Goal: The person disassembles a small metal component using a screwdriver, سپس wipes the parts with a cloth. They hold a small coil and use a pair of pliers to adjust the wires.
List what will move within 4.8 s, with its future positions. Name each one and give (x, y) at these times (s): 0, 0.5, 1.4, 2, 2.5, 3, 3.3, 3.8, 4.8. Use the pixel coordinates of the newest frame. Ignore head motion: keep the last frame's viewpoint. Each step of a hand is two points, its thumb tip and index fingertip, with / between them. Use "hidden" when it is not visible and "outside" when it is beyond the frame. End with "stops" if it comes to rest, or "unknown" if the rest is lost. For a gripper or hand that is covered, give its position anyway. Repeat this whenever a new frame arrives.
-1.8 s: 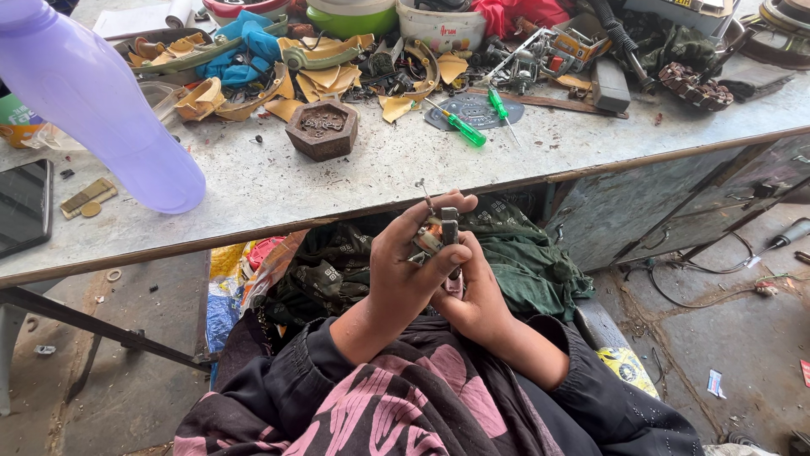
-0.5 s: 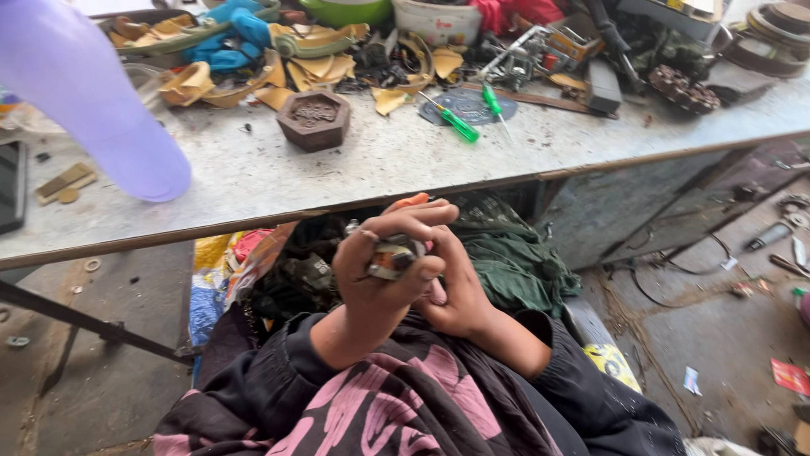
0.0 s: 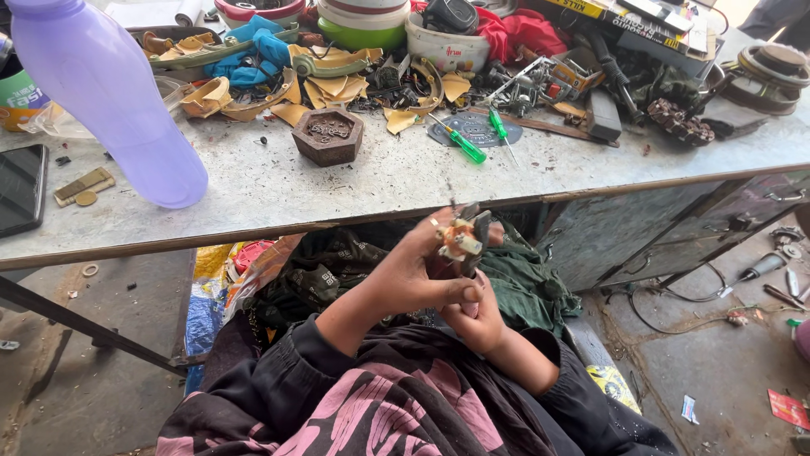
pliers with pink and red handles: (471, 272) (456, 273) (475, 242) (440, 258) (435, 266) (428, 264) (428, 271) (443, 265) (453, 244)
small copper coil with wires: (458, 239) (441, 238) (466, 199) (402, 215) (400, 212) (385, 211) (384, 212) (370, 199) (407, 206)
left hand: (478, 298)/(489, 229) (460, 320)/(478, 289) (455, 245)/(436, 183) (418, 225)/(402, 216) (413, 221)/(397, 219) (402, 219)/(390, 211) (402, 220)/(389, 209) (346, 203)/(390, 211) (414, 231)/(426, 208)
right hand: (442, 306)/(438, 289) (434, 319)/(425, 274) (443, 282)/(448, 235) (415, 279)/(441, 233) (413, 312)/(426, 243) (421, 324)/(413, 277) (425, 332)/(412, 285) (458, 283)/(415, 261) (468, 268)/(425, 251)

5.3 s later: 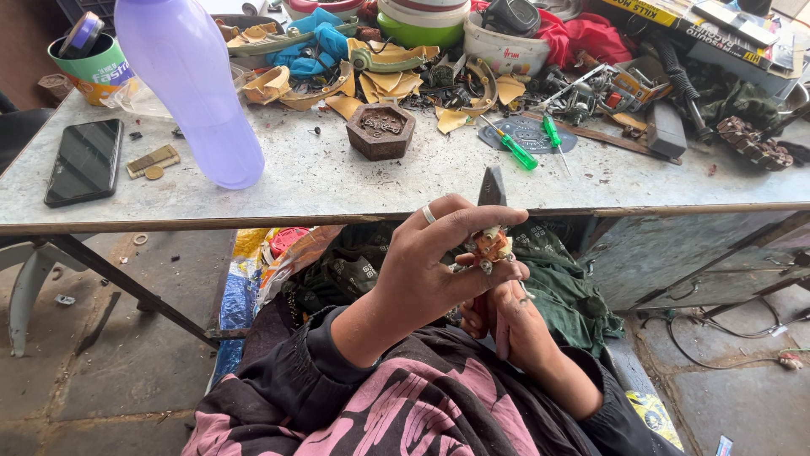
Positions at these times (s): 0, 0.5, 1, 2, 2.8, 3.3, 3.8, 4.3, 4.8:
pliers with pink and red handles: (496, 272) (491, 277) (489, 278) (482, 281) (464, 291) (452, 295) (460, 297) (461, 297) (468, 292)
small copper coil with wires: (492, 246) (492, 247) (490, 247) (438, 205) (451, 227) (442, 227) (451, 230) (450, 224) (437, 225)
left hand: (517, 271)/(518, 212) (517, 273)/(518, 213) (517, 266)/(521, 211) (416, 185)/(467, 174) (433, 201)/(482, 189) (420, 197)/(467, 196) (441, 210)/(478, 218) (434, 201)/(458, 218) (444, 223)/(456, 226)
right hand: (507, 286)/(463, 262) (503, 288)/(464, 265) (502, 287)/(460, 262) (456, 335)/(479, 257) (450, 321)/(473, 261) (445, 370)/(470, 268) (448, 339)/(468, 276) (457, 355)/(452, 294) (455, 319)/(477, 265)

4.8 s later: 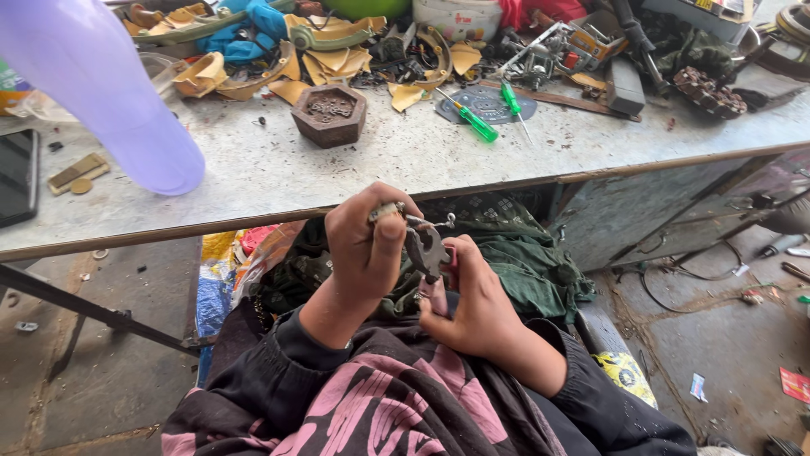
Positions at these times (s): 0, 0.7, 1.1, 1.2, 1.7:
pliers with pink and red handles: (434, 276) (441, 275) (438, 266) (426, 260) (544, 110)
small copper coil with wires: (387, 213) (392, 204) (382, 193) (366, 187) (318, 100)
left hand: (391, 212)/(410, 211) (372, 180)/(418, 168) (363, 165)/(401, 165) (343, 153)/(379, 163) (292, 71)/(337, 96)
right hand: (424, 305)/(441, 248) (451, 343)/(425, 296) (475, 317)/(433, 309) (465, 307)/(419, 286) (531, 147)/(558, 122)

